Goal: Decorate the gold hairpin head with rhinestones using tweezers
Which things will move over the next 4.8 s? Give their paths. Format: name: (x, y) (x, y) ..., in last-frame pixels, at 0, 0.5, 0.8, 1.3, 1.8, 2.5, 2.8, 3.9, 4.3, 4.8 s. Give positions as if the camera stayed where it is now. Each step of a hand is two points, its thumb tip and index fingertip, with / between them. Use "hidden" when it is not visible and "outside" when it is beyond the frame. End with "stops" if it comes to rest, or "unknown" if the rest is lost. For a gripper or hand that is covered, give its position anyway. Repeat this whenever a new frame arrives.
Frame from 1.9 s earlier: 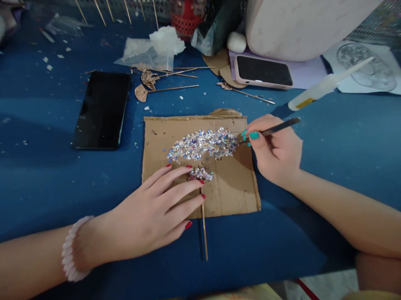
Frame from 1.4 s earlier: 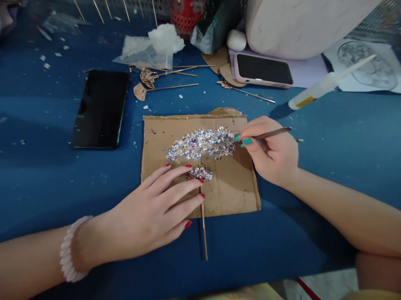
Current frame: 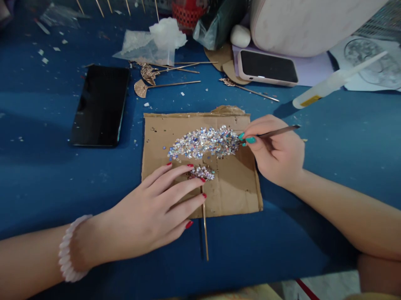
metal tweezers: (267, 135) (267, 136) (271, 135) (265, 152) (261, 153) (262, 152) (266, 151) (262, 174) (265, 172) (259, 174)
right hand: (248, 136)/(240, 141) (248, 136)/(240, 142) (249, 136)/(243, 142) (244, 152)/(238, 160) (243, 155)/(237, 162) (244, 153)/(237, 159) (247, 152)/(238, 158) (242, 162)/(234, 170) (243, 168)/(237, 175) (239, 172)/(233, 178)

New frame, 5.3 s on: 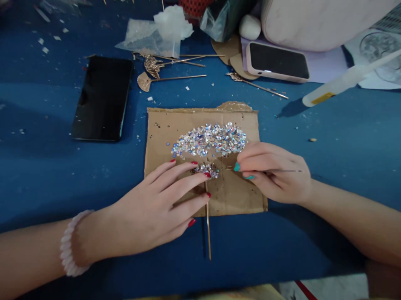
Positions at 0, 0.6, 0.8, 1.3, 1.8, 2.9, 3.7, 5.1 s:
gold hairpin with rhinestone-covered head: (207, 203) (207, 204) (203, 206) (197, 206) (194, 207) (192, 205) stops
left hand: (189, 207)/(208, 198) (190, 208)/(207, 197) (189, 208)/(205, 198) (188, 209)/(200, 201) (189, 209)/(198, 202) (185, 207)/(200, 196) (184, 207)/(198, 197) (183, 205)/(194, 200)
right hand: (244, 171)/(237, 177) (243, 168)/(238, 174) (244, 169)/(239, 173) (244, 170)/(239, 176) (244, 169)/(239, 175) (245, 170)/(240, 175) (243, 170)/(238, 174) (238, 178)/(234, 184)

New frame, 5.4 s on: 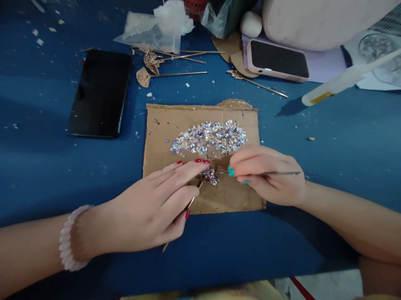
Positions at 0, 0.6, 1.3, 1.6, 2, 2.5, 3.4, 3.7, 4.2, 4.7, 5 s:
metal tweezers: (261, 173) (260, 172) (261, 171) (252, 157) (263, 138) (268, 128) (261, 133) (258, 137) (270, 132) (280, 133) (280, 129)
left hand: (182, 203)/(194, 198) (183, 203)/(194, 196) (185, 204)/(201, 189) stops
right hand: (239, 175)/(234, 181) (238, 174)/(234, 181) (236, 173)/(232, 173) (236, 154)/(229, 157) (244, 136)/(236, 139) (249, 127)/(241, 129) (242, 133)/(236, 134) (241, 135)/(235, 136) (248, 136)/(252, 134) (254, 136)/(265, 135) (255, 133)/(265, 130)

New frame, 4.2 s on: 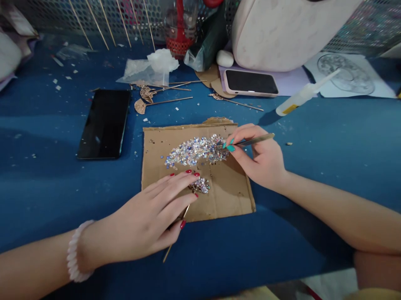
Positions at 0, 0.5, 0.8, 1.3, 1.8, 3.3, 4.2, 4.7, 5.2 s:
metal tweezers: (247, 142) (252, 143) (253, 139) (251, 143) (248, 143) (242, 166) stops
right hand: (230, 147)/(232, 145) (235, 147)/(240, 146) (236, 144)/(241, 142) (235, 149)/(236, 148) (232, 148)/(231, 149) (229, 168)/(227, 172) stops

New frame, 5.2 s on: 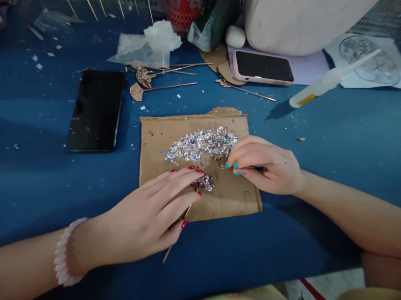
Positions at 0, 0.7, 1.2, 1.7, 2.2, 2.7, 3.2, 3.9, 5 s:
metal tweezers: (252, 167) (249, 185) (249, 184) (250, 186) (259, 183) (258, 165) (257, 167) (255, 166) (254, 165)
right hand: (236, 166)/(234, 172) (229, 186)/(230, 191) (228, 186)/(229, 191) (230, 187)/(230, 192) (232, 182)/(232, 187) (236, 166)/(236, 172) (235, 167)/(235, 173) (234, 169)/(232, 172) (231, 168)/(232, 173)

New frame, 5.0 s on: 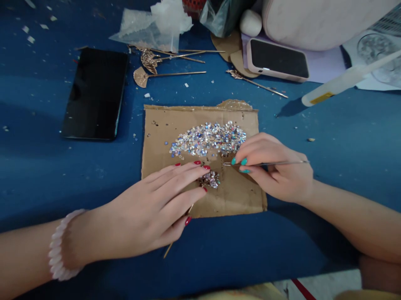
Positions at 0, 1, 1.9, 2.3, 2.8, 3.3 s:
metal tweezers: (266, 163) (260, 175) (258, 176) (266, 156) (263, 146) (256, 146)
right hand: (240, 165)/(241, 171) (227, 177)/(232, 181) (229, 177)/(229, 184) (235, 160)/(238, 162) (238, 147)/(236, 151) (239, 145)/(232, 146)

